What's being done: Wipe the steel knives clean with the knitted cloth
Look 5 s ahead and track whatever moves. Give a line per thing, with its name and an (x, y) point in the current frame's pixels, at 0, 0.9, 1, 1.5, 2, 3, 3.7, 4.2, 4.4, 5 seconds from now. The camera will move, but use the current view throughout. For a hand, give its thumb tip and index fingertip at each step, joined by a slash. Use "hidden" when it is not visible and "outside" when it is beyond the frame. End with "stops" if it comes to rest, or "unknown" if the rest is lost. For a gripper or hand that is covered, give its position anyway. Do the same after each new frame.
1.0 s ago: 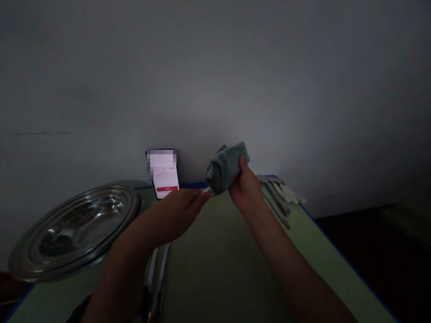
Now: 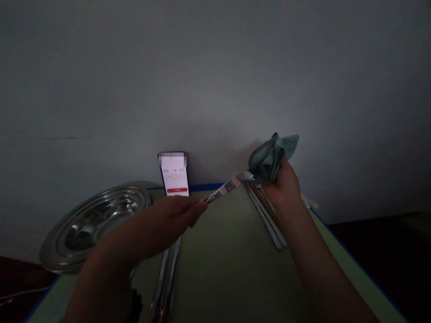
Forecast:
steel table knife: (222, 190) (230, 199) (234, 202) (225, 186) (210, 202) (229, 202) (292, 131) (240, 186) (249, 187) (243, 191)
teal knitted cloth: (271, 158) (242, 170) (251, 165) (262, 155) (225, 171) (248, 170) (236, 156) (255, 153) (276, 153) (259, 158)
right hand: (274, 150)/(270, 148) (259, 153)/(245, 149) (269, 150)/(254, 147) (285, 139)/(268, 137) (241, 154)/(227, 151) (262, 156)/(253, 156) (232, 159)/(224, 170) (261, 146)/(245, 145) (284, 145)/(274, 139) (270, 149)/(251, 148)

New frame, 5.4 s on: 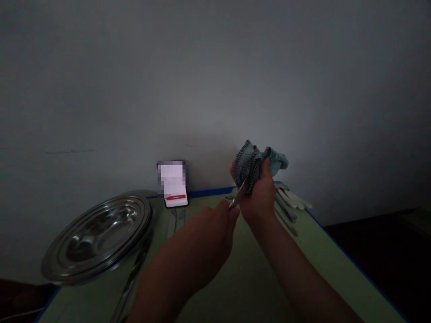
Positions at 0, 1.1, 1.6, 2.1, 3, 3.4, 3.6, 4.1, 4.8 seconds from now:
steel table knife: (236, 199) (231, 203) (229, 194) (223, 186) (203, 190) (199, 191) (199, 190) (200, 205) (199, 211)
teal knitted cloth: (255, 164) (262, 165) (282, 159) (245, 165) (256, 157) (237, 168) (219, 177) (244, 165) (221, 175)
left hand: (235, 215)/(232, 227) (230, 213)/(222, 230) (228, 203)/(221, 211) (220, 198)/(219, 210) (189, 202)/(193, 212) (191, 201)/(192, 213) (197, 198)/(193, 214) (193, 209)/(195, 223) (202, 219)/(189, 236)
right hand: (265, 155)/(248, 155) (267, 156)/(259, 156) (289, 149)/(278, 154) (253, 157)/(239, 160) (264, 146)/(256, 143) (242, 158)/(231, 160) (223, 168)/(210, 173) (245, 157)/(244, 152) (224, 165)/(218, 162)

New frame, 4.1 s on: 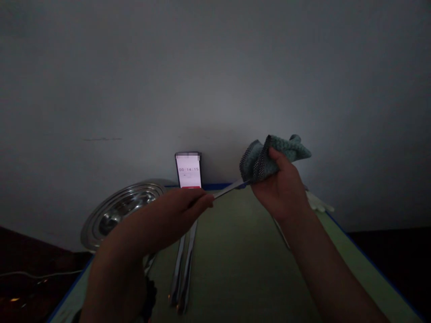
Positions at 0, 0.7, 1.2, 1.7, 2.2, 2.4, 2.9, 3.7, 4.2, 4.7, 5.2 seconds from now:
steel table knife: (219, 194) (218, 200) (207, 221) (219, 215) (219, 189) (220, 188) (204, 182) (210, 189) (202, 187) (200, 183) (219, 186)
teal knitted cloth: (267, 157) (242, 166) (242, 165) (249, 159) (260, 159) (256, 162) (236, 176) (217, 214) (222, 203) (234, 187) (236, 200)
left hand: (213, 197)/(213, 212) (221, 208)/(208, 223) (225, 203)/(219, 207) (227, 214)/(218, 222) (223, 197)/(222, 203) (223, 194)/(222, 198) (211, 181)/(210, 179) (215, 186)/(212, 189) (207, 176)/(205, 179) (215, 171)/(215, 179) (223, 179)/(227, 179)
right hand: (267, 149)/(268, 143) (244, 157)/(238, 152) (241, 159)/(234, 157) (247, 155)/(239, 155) (251, 166)/(246, 160) (250, 171)/(248, 157) (258, 153)/(240, 160) (232, 181)/(230, 170) (230, 197)/(234, 199) (246, 171)/(245, 173) (232, 185)/(231, 183)

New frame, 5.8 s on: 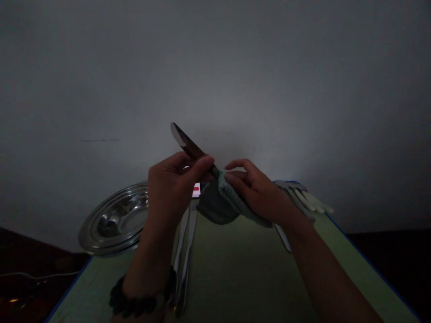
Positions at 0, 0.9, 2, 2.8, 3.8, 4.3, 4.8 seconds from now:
steel table knife: (213, 169) (211, 176) (227, 206) hidden hidden hidden hidden
teal knitted cloth: (228, 203) (267, 212) (272, 226) (253, 237) (250, 235) stops
left hand: (211, 160)/(208, 162) (182, 157)/(176, 165) (209, 207)/(209, 216) (218, 212)/(213, 223) (215, 212)/(214, 219) (214, 214)/(213, 221) (213, 215)/(211, 224)
right hand: (228, 177)/(224, 179) (247, 193)/(250, 201) (246, 209)/(248, 214) (223, 216)/(233, 222) (222, 215)/(228, 219) stops

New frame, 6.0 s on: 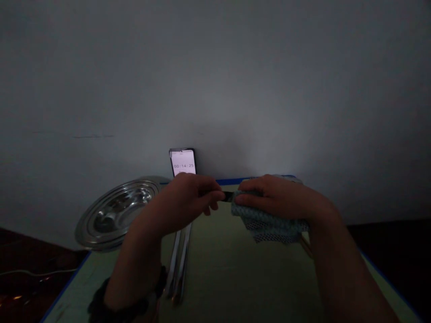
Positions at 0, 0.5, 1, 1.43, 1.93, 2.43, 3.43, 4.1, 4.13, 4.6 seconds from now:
steel table knife: (228, 196) (233, 198) (222, 211) (231, 233) (253, 216) (229, 206) (231, 219) (239, 211) stops
teal knitted cloth: (268, 221) (283, 223) (266, 240) (291, 264) (312, 252) (300, 247) (302, 254) (311, 245) (311, 246) (274, 243)
left hand: (224, 195)/(221, 206) (214, 195)/(209, 204) (223, 211)/(210, 233) (232, 255)/(220, 265) (262, 231)/(234, 245) (189, 204)/(180, 220) (197, 226)/(195, 234) (214, 216)/(207, 230) (216, 216)/(208, 230) (232, 214)/(221, 224)
right hand: (234, 200)/(244, 208) (247, 202)/(255, 211) (228, 219)/(243, 225) (241, 243)/(261, 245) (261, 227)/(271, 231) (252, 222)/(260, 228) (253, 231)/(263, 233) (270, 225)/(264, 224) (271, 226)/(265, 225) (237, 219)/(242, 221)

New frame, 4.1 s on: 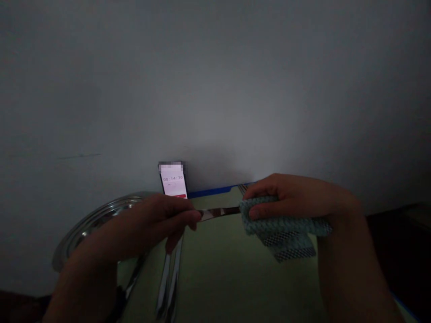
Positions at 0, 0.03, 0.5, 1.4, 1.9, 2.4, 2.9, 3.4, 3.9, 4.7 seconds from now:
steel table knife: (224, 212) (224, 213) (225, 211) (226, 208) (229, 208) (225, 211) (218, 211) (214, 216) (222, 197) (215, 211)
teal knitted cloth: (283, 231) (283, 232) (257, 237) (276, 230) (277, 228) (276, 229) (263, 230) (259, 235) (271, 221) (258, 234)
left hand: (202, 218)/(196, 234) (203, 218)/(197, 234) (219, 217)/(210, 229) (209, 210)/(199, 225) (213, 212)/(203, 228) (198, 212)/(186, 234) (195, 211)/(183, 232) (201, 218)/(192, 236) (183, 198)/(179, 193) (213, 222)/(217, 217)
right hand: (249, 219)/(247, 221) (249, 219)/(248, 222) (223, 219)/(229, 223) (241, 209)/(249, 216) (240, 195)/(247, 207) (246, 212)/(247, 216) (237, 214)/(243, 223) (225, 218)/(236, 224) (240, 202)/(245, 212) (220, 214)/(230, 217)

